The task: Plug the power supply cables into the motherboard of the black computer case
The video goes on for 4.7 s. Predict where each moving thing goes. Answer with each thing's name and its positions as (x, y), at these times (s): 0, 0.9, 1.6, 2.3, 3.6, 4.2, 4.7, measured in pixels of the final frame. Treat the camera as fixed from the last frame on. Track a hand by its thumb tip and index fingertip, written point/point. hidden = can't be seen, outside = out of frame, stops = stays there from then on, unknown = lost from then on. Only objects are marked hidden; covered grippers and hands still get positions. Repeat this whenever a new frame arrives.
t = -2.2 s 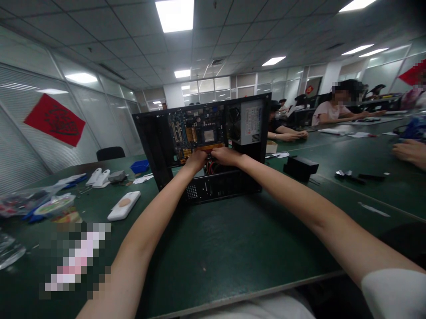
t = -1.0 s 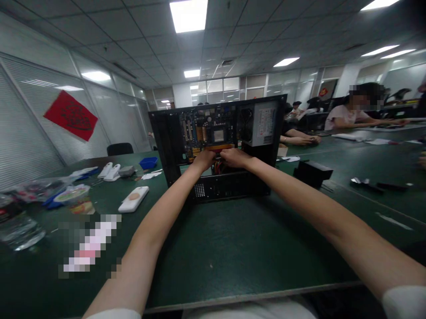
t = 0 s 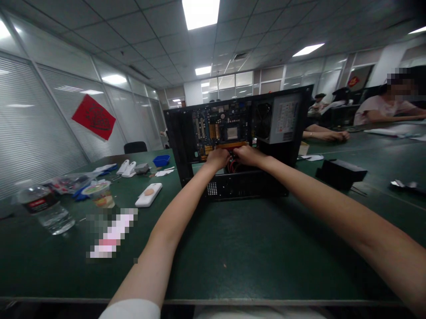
left hand: (230, 157)/(227, 158) (228, 156)/(227, 159) (229, 156)/(227, 159) (228, 156)/(226, 157) (225, 156)/(227, 156) (225, 155)/(226, 156) (229, 167)/(222, 174)
right hand: (236, 160)/(234, 155) (241, 156)/(238, 159) (241, 156)/(238, 159) (240, 155)/(237, 159) (240, 155)/(238, 159) (237, 155)/(239, 158) (265, 171)/(272, 173)

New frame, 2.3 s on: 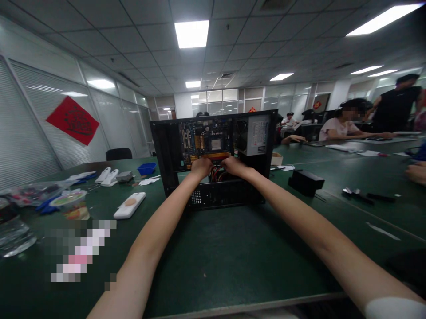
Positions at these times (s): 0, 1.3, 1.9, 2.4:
left hand: (212, 166)/(211, 168) (210, 167)/(212, 167) (210, 165)/(211, 167) (213, 177)/(207, 184)
right hand: (224, 166)/(222, 169) (224, 166)/(222, 169) (221, 166)/(223, 168) (245, 181)/(251, 183)

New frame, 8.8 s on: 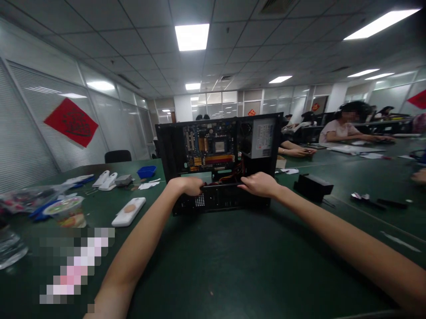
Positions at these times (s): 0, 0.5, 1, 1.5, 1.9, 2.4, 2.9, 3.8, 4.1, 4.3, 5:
multicolored power cable bundle with connector: (225, 177) (221, 174) (223, 173) (236, 175) (239, 174) (235, 169) (228, 173) (228, 177) (233, 177) (235, 176) (234, 180)
left hand: (202, 193)/(201, 192) (205, 180)/(206, 181) (215, 181)/(218, 166) (230, 194)/(238, 169) (229, 187)/(238, 166) (224, 177)/(229, 160) (220, 182)/(227, 169) (213, 181)/(225, 169) (215, 178)/(229, 165) (216, 178)/(231, 163) (226, 180)/(238, 157)
right hand: (238, 185)/(246, 183) (220, 180)/(224, 179) (218, 167)/(222, 171) (232, 170)/(241, 171) (234, 171)/(245, 172) (228, 169)/(240, 176) (223, 176)/(238, 182) (214, 181)/(219, 182) (217, 176)/(224, 180) (217, 177)/(225, 180) (224, 172)/(231, 177)

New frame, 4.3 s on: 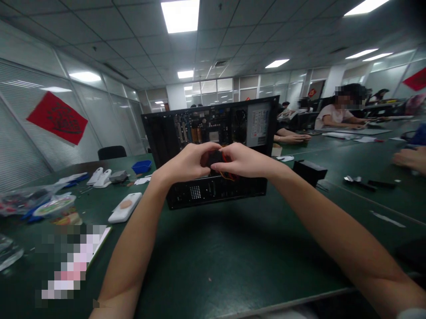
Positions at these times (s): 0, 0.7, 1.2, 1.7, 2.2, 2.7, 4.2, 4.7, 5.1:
multicolored power cable bundle with connector: (225, 167) (227, 167) (231, 165) (233, 167) (232, 154) (226, 154) (216, 168) stops
left hand: (209, 170)/(225, 154) (220, 171)/(231, 147) (221, 170)/(231, 145) (221, 166)/(230, 146) (218, 144)/(223, 135) (215, 145)/(217, 140) (210, 162)/(212, 162) stops
right hand: (210, 169)/(219, 171) (216, 163)/(225, 168) (214, 156)/(226, 165) (219, 166)/(220, 167) (219, 140)/(221, 142) (217, 137)/(216, 146) (224, 165)/(222, 163) stops

